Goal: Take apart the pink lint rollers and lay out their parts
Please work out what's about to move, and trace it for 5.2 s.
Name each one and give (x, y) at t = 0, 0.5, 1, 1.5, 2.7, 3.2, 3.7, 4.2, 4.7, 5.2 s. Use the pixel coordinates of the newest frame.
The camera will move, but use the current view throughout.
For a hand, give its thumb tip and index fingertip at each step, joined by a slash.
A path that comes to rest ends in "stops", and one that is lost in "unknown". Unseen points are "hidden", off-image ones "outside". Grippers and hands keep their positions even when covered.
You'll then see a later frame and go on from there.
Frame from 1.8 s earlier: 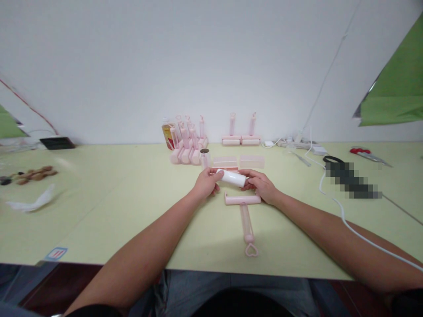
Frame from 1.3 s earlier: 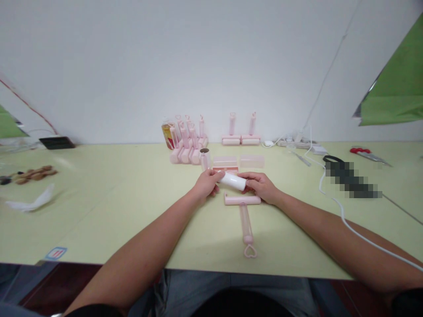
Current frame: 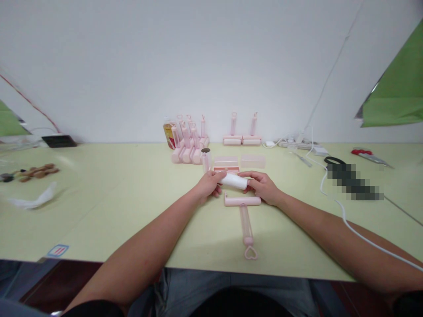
white adhesive paper roll: (234, 180) (234, 178) (235, 178) (237, 180) (240, 187) (239, 190) (240, 182) stops
round pink end cap: hidden hidden (219, 177) (222, 182) (230, 183) (235, 181) (247, 167) (254, 174) stops
round pink end cap: (249, 184) (249, 179) (250, 179) (252, 178) (245, 185) (249, 179) (252, 173) (258, 174) (262, 175) hidden
left hand: (227, 172)/(225, 179) (227, 171)/(219, 176) (229, 173)/(219, 175) (232, 185)/(222, 182) (241, 184)/(235, 183) (240, 181)/(240, 186) (236, 180)/(241, 179) (229, 174)/(229, 178) (227, 180)/(226, 175) (228, 183)/(224, 177)
right hand: (246, 182)/(239, 176) (247, 178)/(243, 174) (249, 179)/(245, 173) (252, 181)/(246, 173) (241, 189)/(240, 187) (241, 195)/(233, 195) (252, 174)/(249, 173) (255, 176)/(256, 179) (264, 173)/(265, 175) (251, 173)/(254, 176)

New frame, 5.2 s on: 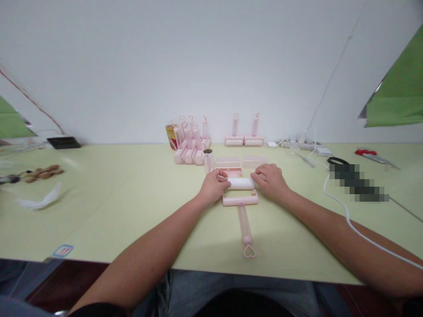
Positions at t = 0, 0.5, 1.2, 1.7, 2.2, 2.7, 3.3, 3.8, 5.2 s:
white adhesive paper roll: (241, 183) (249, 169) (280, 158) stops
pink lint roller head frame: (240, 201) (240, 201) (247, 203) (241, 190) (225, 169) (229, 189) (231, 185) (238, 192) (244, 194)
translucent pink handle with heart loop: (245, 229) (245, 229) (250, 234) (250, 218) (241, 182) (246, 187) (247, 185) (251, 192) (255, 192)
left hand: (231, 184)/(227, 178) (242, 183)/(235, 177) (248, 205)/(244, 206) (241, 194)/(237, 197) (227, 171)/(224, 176) (234, 183)/(242, 186) (237, 184)/(242, 184) (245, 190)/(245, 196) (251, 192)/(250, 196)
right hand: (254, 174)/(256, 177) (253, 173)/(257, 161) (275, 161)/(282, 155) (279, 159)/(284, 151) (245, 193)/(240, 185) (246, 197)/(245, 195) (246, 194)/(251, 193) (246, 198)/(246, 199) (246, 197)/(246, 199)

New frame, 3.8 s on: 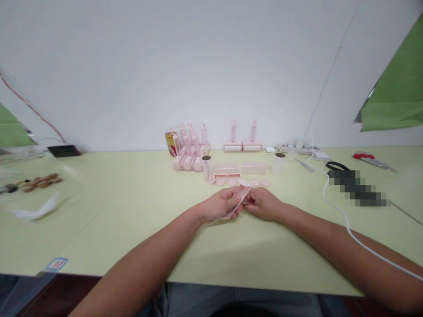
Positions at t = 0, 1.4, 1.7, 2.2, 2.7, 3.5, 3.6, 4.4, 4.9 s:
pink lint roller head frame: (237, 201) (242, 202) (243, 201) (242, 202) (245, 199) (241, 207) (241, 207) (242, 206) (240, 200)
left hand: (244, 197)/(245, 204) (250, 200)/(250, 203) (251, 198)/(251, 204) (248, 201)/(250, 206) (251, 197)/(252, 203) (248, 206)/(249, 206) (248, 208)/(250, 203) (243, 196)/(249, 201) (248, 195)/(249, 198)

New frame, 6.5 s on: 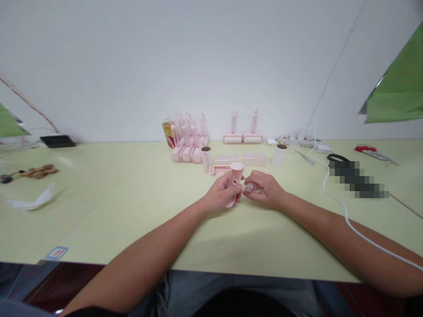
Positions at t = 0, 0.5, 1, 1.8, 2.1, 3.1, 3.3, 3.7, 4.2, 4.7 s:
pink lint roller head frame: (234, 182) (232, 181) (233, 182) (232, 187) (228, 180) (255, 160) (257, 162) (256, 169) stops
translucent pink handle with heart loop: (252, 188) (247, 186) (249, 186) (248, 193) (242, 188) (250, 193) stops
left hand: (245, 186)/(243, 180) (247, 191)/(243, 184) (247, 190)/(244, 188) (245, 195)/(242, 194) (236, 177)/(233, 178) (232, 172)/(234, 176) (235, 176)/(236, 181) (237, 183)/(236, 186) (239, 190)/(238, 187) (240, 195)/(241, 190)
right hand: (245, 193)/(248, 189) (247, 192)/(252, 193) (248, 192)/(253, 194) (248, 200)/(254, 201) (243, 194)/(247, 193) (269, 161)/(276, 171) (271, 161)/(275, 171) (268, 166)/(273, 174) (267, 171)/(272, 177) (250, 182)/(258, 187)

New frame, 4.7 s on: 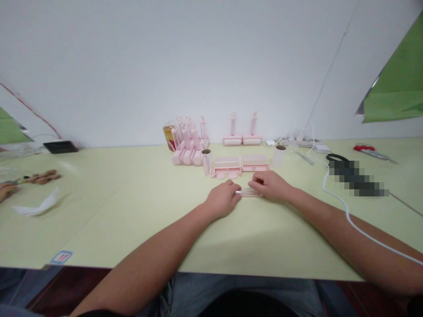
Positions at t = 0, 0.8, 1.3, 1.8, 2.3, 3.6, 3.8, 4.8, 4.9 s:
translucent pink handle with heart loop: (249, 192) (243, 190) (243, 190) (244, 193) (243, 193) (275, 158) (276, 165) (256, 170) (272, 160)
left hand: (241, 196)/(242, 191) (244, 195)/(240, 192) (249, 195)/(242, 194) (251, 199)/(244, 201) (252, 202)/(247, 200) (242, 190)/(241, 192) (242, 189)/(241, 191) (243, 184)/(240, 184) (244, 186)/(242, 186)
right hand: (251, 183)/(258, 188) (243, 184)/(247, 190) (243, 184)/(254, 201) (245, 190)/(254, 205) (245, 191)/(253, 205) (278, 155)/(280, 166) (279, 161)/(283, 169) (260, 169)/(261, 165) (274, 158)/(275, 158)

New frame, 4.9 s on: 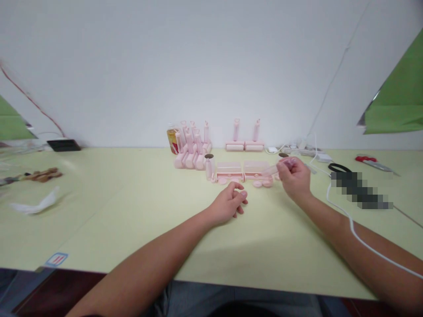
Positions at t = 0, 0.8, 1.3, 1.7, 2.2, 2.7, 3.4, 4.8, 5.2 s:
left hand: (247, 193)/(244, 192) (249, 200)/(246, 204) (249, 203)/(246, 206) (249, 202)/(246, 206) (249, 203)/(246, 206) (249, 203)/(246, 207) (248, 206)/(245, 209) stops
right hand: (278, 165)/(279, 165) (274, 169)/(280, 170) (274, 170)/(279, 167) (274, 170)/(279, 167) (274, 168)/(282, 160) (280, 165)/(285, 158) (274, 122)/(272, 120) unknown

